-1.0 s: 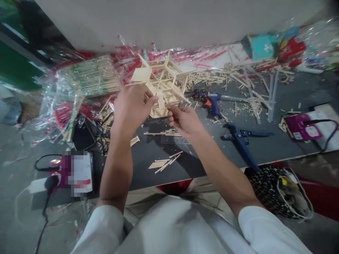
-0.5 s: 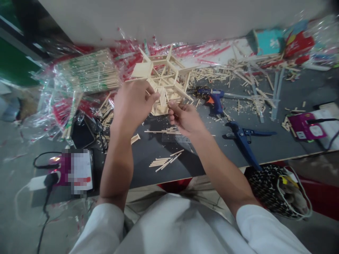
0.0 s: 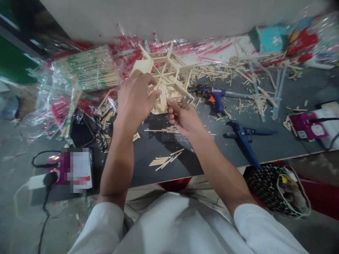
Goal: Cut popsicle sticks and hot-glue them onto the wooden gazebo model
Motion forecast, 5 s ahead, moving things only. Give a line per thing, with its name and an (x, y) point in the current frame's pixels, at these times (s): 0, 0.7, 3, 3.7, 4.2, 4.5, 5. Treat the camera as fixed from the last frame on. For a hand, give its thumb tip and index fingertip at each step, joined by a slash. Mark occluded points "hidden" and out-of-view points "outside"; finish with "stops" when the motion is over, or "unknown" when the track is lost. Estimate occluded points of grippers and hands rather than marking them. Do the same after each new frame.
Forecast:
blue hot glue gun: (215, 97) (215, 97) (217, 94) (242, 79) outside (243, 11) (191, 56)
left hand: (157, 92)/(157, 87) (160, 88)/(162, 87) (133, 85)/(136, 115) (129, 155)/(131, 153) (123, 156)/(124, 153) (113, 157)/(121, 160) (114, 155)/(121, 158)
right hand: (163, 96)/(170, 108) (162, 97)/(169, 106) (212, 95)/(219, 96) (236, 86)/(231, 91) (271, 22)/(275, 26) (222, 46)/(235, 29) (197, 77)/(198, 65)

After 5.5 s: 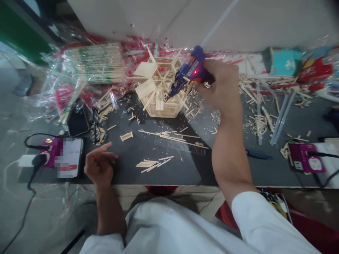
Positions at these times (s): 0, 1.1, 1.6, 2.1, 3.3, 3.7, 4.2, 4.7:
blue hot glue gun: (189, 71) (198, 61) (198, 63) (197, 62) (208, 112) stops
short wooden stick: (166, 158) (166, 158) (166, 158) (166, 158) (166, 158) (165, 159) (173, 142) (172, 122)
left hand: (104, 152)/(106, 152) (96, 152)/(100, 150) (98, 151)/(99, 149) (90, 154)/(105, 149) (129, 159)/(132, 157) (136, 158)/(139, 157) (167, 142)/(167, 138) (176, 111)/(170, 110)
right hand: (197, 89)/(199, 80) (201, 80)/(201, 65) (200, 79)/(201, 66) (198, 75)/(202, 65) (192, 139)/(190, 134) (174, 157)/(170, 159) (175, 148)/(178, 150) (171, 126)/(170, 133)

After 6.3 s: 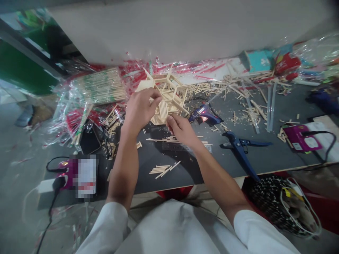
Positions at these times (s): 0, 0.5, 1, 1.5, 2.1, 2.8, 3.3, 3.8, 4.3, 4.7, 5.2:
left hand: (158, 99)/(160, 99) (162, 99)/(162, 100) (163, 99)/(165, 101) (169, 101)/(164, 100) (165, 98)/(166, 103) (157, 88)/(155, 95) (158, 86)/(155, 99) (160, 93)/(157, 101) (142, 81)/(144, 100) (118, 97)/(116, 92) (114, 88)/(118, 90)
right hand: (167, 116)/(169, 128) (166, 114)/(169, 126) (167, 112)/(169, 126) (171, 119)/(170, 116) (168, 119)/(165, 116) (169, 117)/(168, 115) (168, 118)/(167, 115) (168, 118)/(166, 115) (170, 120)/(171, 117) (172, 119)/(170, 120) (168, 125)/(166, 128)

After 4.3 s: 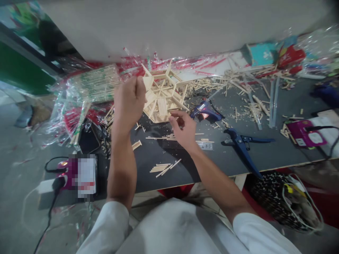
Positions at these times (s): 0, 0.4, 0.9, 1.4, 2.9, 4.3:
blue hot glue gun: (206, 109) (206, 109) (206, 109) (206, 109) (188, 76) (184, 77)
left hand: (139, 77)/(142, 97) (115, 94)/(112, 90) (110, 85)/(114, 87) (116, 93)/(114, 93) (102, 83)/(107, 99) (119, 99)/(120, 97)
right hand: (170, 117)/(170, 115) (172, 116)/(170, 118) (167, 123)/(166, 126) (205, 114)/(213, 104) (195, 88)/(190, 80) (192, 87)/(188, 82)

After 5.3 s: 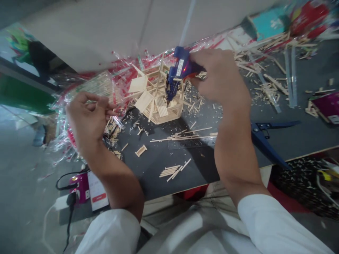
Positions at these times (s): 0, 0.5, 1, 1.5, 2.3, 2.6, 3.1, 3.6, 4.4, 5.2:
blue hot glue gun: (180, 70) (180, 70) (185, 53) (182, 56) (181, 57) (184, 54) (229, 67) (214, 106) stops
short wooden stick: (186, 164) (186, 164) (186, 164) (186, 164) (186, 164) (186, 164) (186, 164) (186, 164) (175, 153) (170, 115)
left hand: (108, 98)/(102, 102) (99, 98)/(107, 105) (102, 106)/(111, 102) (106, 102)/(110, 101) (100, 104)/(105, 98) (114, 105)/(111, 100) (102, 108)/(105, 103) (91, 104)/(100, 96) (91, 105)/(98, 98) unknown
right hand: (191, 80)/(185, 75) (191, 78)/(183, 74) (195, 68)/(185, 53) (193, 68)/(183, 50) (191, 62)/(183, 49) (194, 64)/(186, 45) (223, 83)/(229, 77) (196, 155)/(190, 152) (181, 152)/(183, 154) (170, 110)/(174, 113)

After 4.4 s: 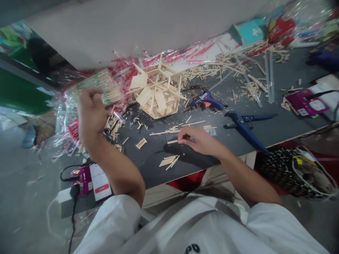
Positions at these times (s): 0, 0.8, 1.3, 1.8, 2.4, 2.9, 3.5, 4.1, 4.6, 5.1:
short wooden stick: (174, 141) (169, 108) (167, 102) (166, 102) (165, 99) stops
right hand: (179, 140)/(181, 142) (169, 103)/(172, 107) (167, 102)/(169, 106) (166, 101)/(167, 106) (165, 98)/(167, 106) (171, 108)/(169, 106) (169, 108)/(164, 103) (169, 108)/(162, 101) (160, 92)/(162, 88) (169, 73)/(175, 80)

